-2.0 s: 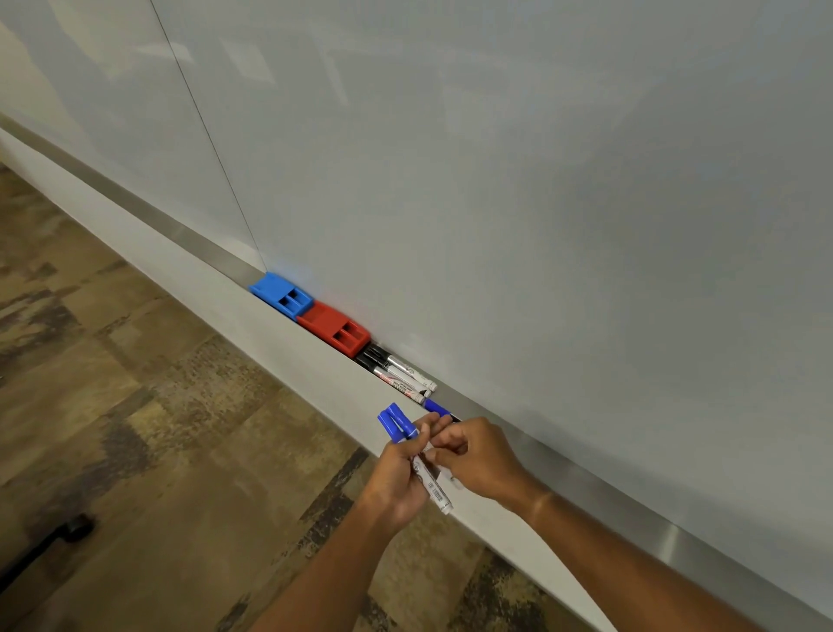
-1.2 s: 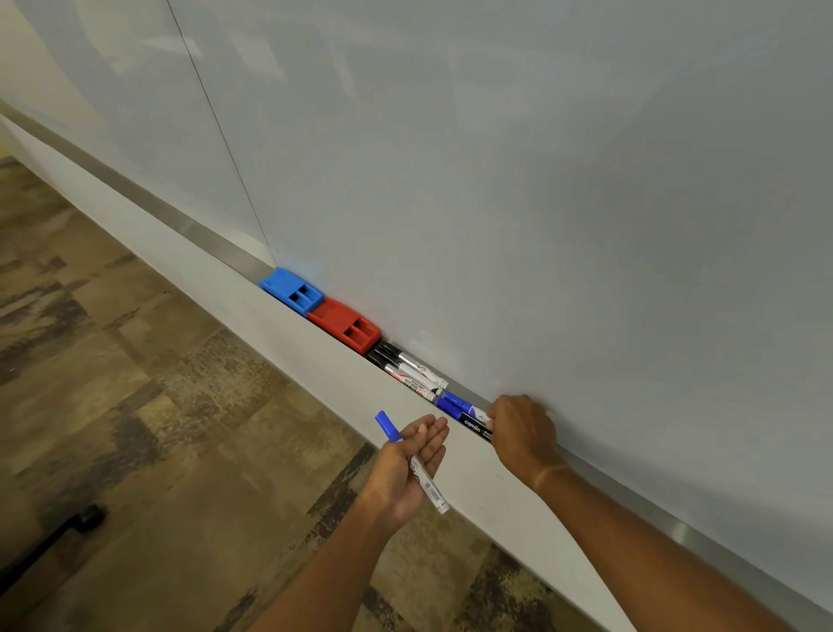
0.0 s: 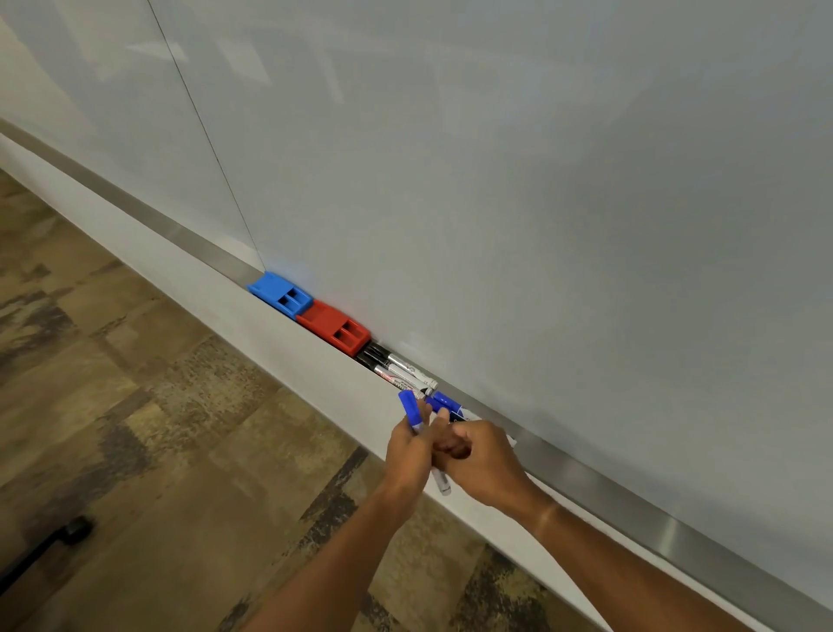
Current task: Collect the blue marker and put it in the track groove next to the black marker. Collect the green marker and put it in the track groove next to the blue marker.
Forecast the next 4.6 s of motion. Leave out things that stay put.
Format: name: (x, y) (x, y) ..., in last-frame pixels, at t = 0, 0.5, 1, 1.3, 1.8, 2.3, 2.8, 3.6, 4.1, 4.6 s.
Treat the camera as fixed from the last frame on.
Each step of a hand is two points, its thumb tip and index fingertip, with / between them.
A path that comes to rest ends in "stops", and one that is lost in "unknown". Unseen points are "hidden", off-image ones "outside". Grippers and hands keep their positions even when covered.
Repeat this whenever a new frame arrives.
blue-capped white marker: (426, 443) (473, 403) (467, 404) (466, 405) (474, 408) stops
left hand: (448, 409)/(453, 414) (441, 461)/(405, 403) (433, 459)/(401, 401) (433, 457)/(403, 395) (448, 435)/(425, 372) (531, 491)/(510, 399) outside outside outside outside
right hand: (426, 453)/(424, 445) (482, 428)/(488, 413) (481, 429)/(485, 407) (471, 434)/(482, 409) (470, 423)/(483, 404) (541, 489)/(601, 430) outside outside outside outside

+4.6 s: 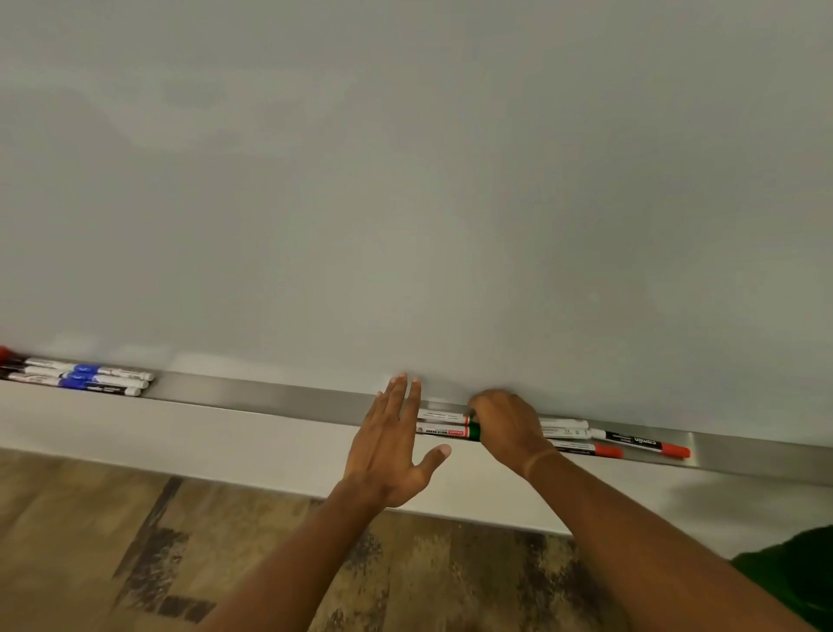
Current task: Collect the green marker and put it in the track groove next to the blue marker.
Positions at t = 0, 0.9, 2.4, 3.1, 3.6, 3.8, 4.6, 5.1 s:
green-capped white marker: (452, 418) (447, 416) (390, 451) (372, 444) (372, 430) (387, 434) (406, 460) (398, 461)
green-capped white marker: (452, 430) (452, 430) (452, 430) (454, 425) (438, 404) (421, 425) (421, 461) (411, 458)
left hand: (449, 443)/(416, 374) (435, 437)/(402, 377) (416, 439)/(429, 421) (397, 430)/(410, 414) (396, 414)/(408, 398) (416, 419)/(428, 407) (444, 454)/(463, 440) (431, 461)/(449, 440)
right hand: (490, 423)/(479, 422) (490, 422)/(478, 418) (423, 391)/(428, 399) (476, 433)/(481, 423) (433, 386)/(438, 380) (416, 394)/(421, 393) (401, 397)/(408, 413) (511, 424)/(503, 417)

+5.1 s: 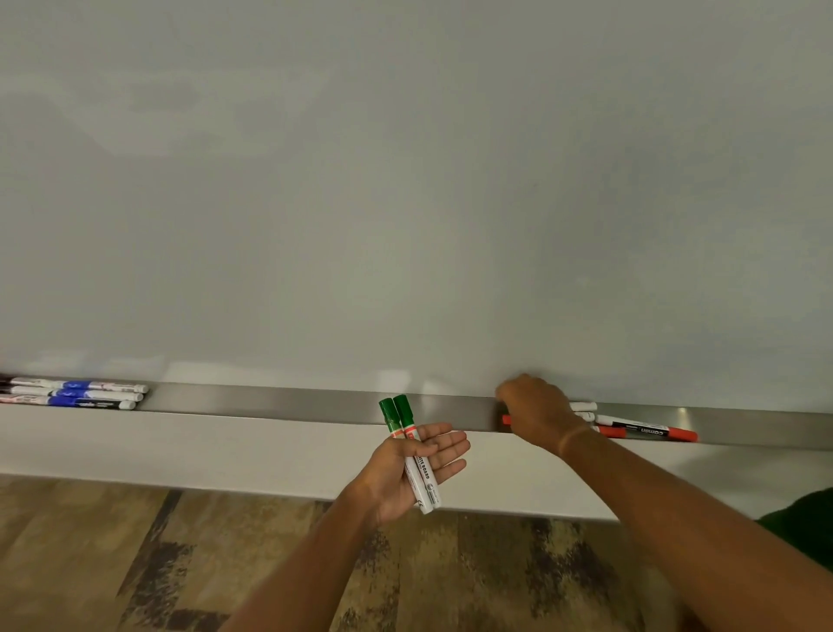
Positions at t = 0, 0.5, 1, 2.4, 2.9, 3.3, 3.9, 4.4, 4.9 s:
green-capped white marker: (406, 456) (412, 457) (403, 458) (408, 453) (399, 465) (376, 478) (249, 492) (130, 501) (108, 501)
green-capped white marker: (419, 452) (425, 453) (417, 454) (421, 448) (412, 455) (387, 467) (257, 483) (137, 487) (114, 487)
green-capped white marker: (553, 405) (553, 405) (561, 409) (467, 417) (431, 454) (404, 469) (262, 477) (130, 482) (149, 412)
left hand: (440, 454)/(456, 432) (447, 455)/(460, 433) (438, 455)/(452, 433) (445, 450)/(455, 425) (438, 446)/(438, 423) (413, 452)/(410, 429) (269, 458)/(282, 441) (145, 465)/(164, 445) (119, 467)/(139, 450)
right hand: (515, 412)/(507, 406) (535, 415)/(523, 407) (524, 410)/(513, 406) (439, 390)/(441, 382) (401, 408)/(417, 399) (362, 426)/(377, 412) (270, 465)/(269, 462) (141, 482)/(143, 466) (162, 422)/(170, 410)

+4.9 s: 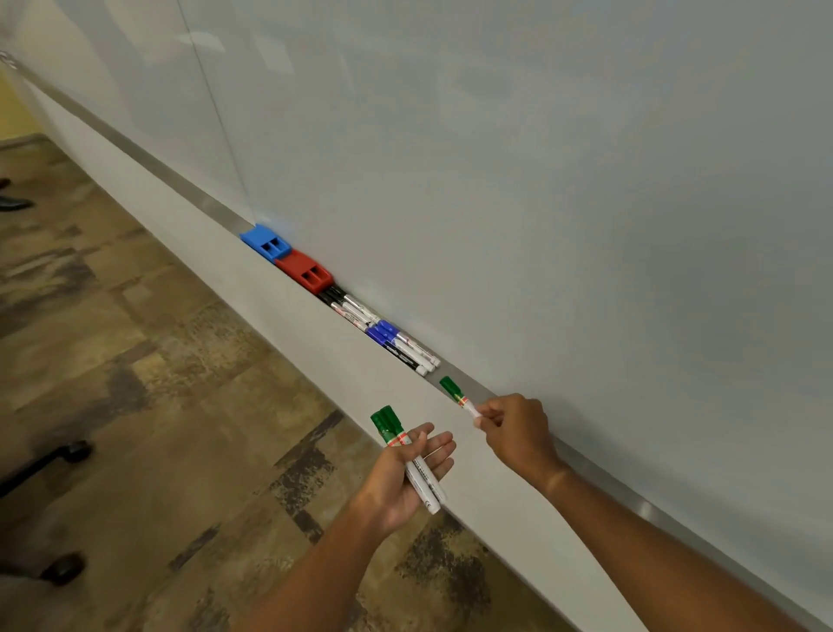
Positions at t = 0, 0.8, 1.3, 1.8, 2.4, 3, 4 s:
green-capped white marker: (405, 463) (404, 447) (407, 445) (407, 438) (401, 442) (400, 440) (460, 376)
green-capped white marker: (415, 455) (413, 441) (417, 438) (418, 429) (465, 388) stops
green-capped white marker: (470, 407) (452, 394) stops
left hand: (426, 441)/(437, 430) (424, 424)/(434, 412) (428, 422)/(439, 411) (429, 409)/(439, 398) (419, 421)/(431, 409) (417, 419)/(429, 408) (428, 408)/(393, 383)
right hand: (472, 421)/(477, 410) (469, 401)/(466, 400) (476, 408)/(481, 420) (421, 434)/(416, 421) (472, 399)/(479, 390) (469, 406)/(479, 390) (468, 391)/(475, 390)

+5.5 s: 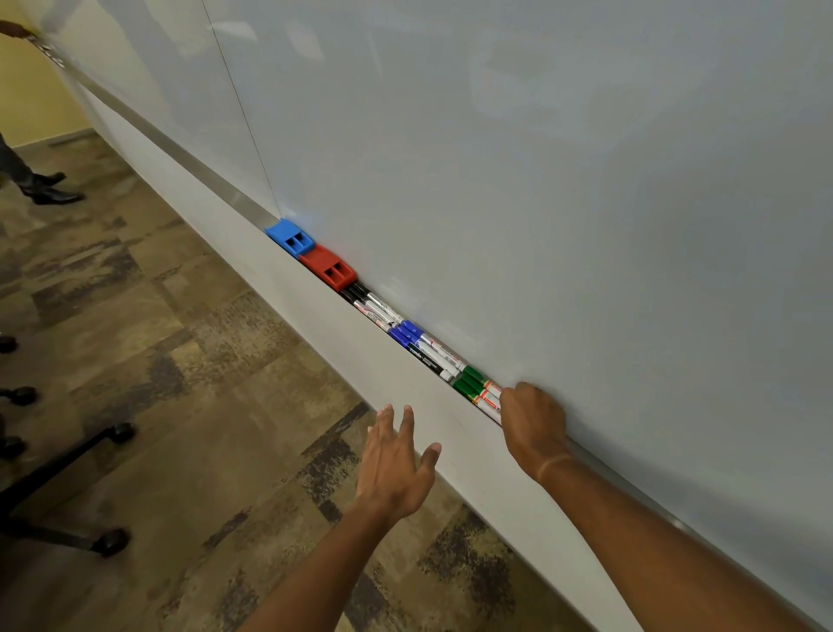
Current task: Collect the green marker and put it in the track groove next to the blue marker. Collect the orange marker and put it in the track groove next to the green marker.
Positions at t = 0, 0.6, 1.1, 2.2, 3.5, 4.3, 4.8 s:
left hand: (436, 438)/(406, 400) (471, 446)/(439, 378) (567, 512)/(544, 405) outside outside outside outside
right hand: (502, 423)/(507, 401) (491, 438)/(523, 394) (574, 508)/(659, 449) outside outside outside outside

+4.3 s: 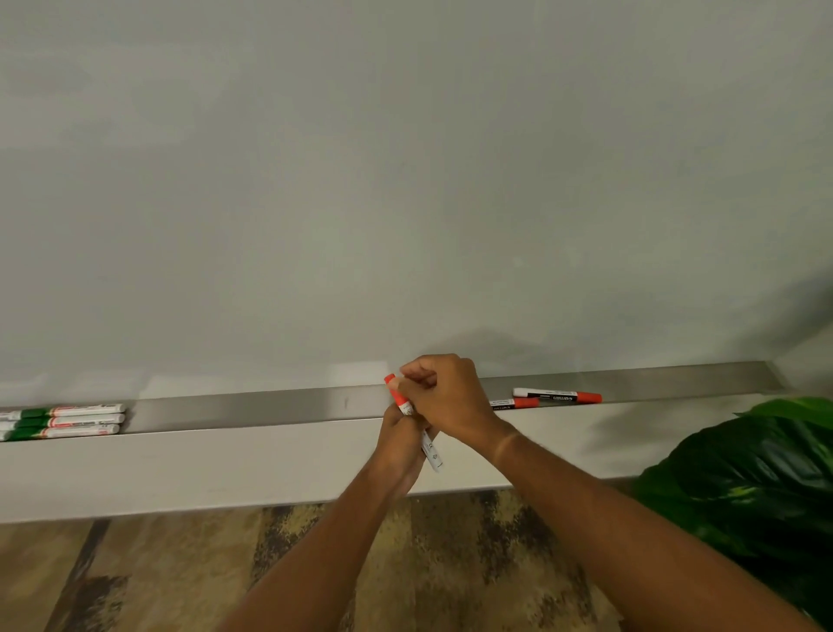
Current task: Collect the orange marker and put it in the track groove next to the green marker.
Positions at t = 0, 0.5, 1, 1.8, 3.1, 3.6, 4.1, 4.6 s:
orange-capped white marker: (414, 422) (399, 430) (391, 434) (393, 430) (399, 436) (403, 440) (399, 442) (367, 454)
orange-capped marker with black label: (496, 405) (496, 406) (495, 404) (415, 391) (408, 429) (413, 433) (408, 435) (375, 446)
orange-capped marker with black label: (557, 395) (557, 395) (557, 395) (557, 395) (559, 397) (517, 381) (428, 384) (386, 438)
left hand: (422, 398)/(441, 389) (422, 414)/(416, 395) (412, 416)/(408, 399) (410, 406)/(422, 399) (414, 413)/(425, 401) (419, 420)/(430, 407) (413, 419)/(427, 407) (379, 429)/(393, 411)
right hand: (394, 380)/(398, 372) (473, 415)/(473, 407) (472, 406)/(471, 402) (427, 386)/(434, 381) (535, 401)/(527, 398) (500, 376)/(494, 367) (446, 378)/(456, 373) (414, 454)/(407, 444)

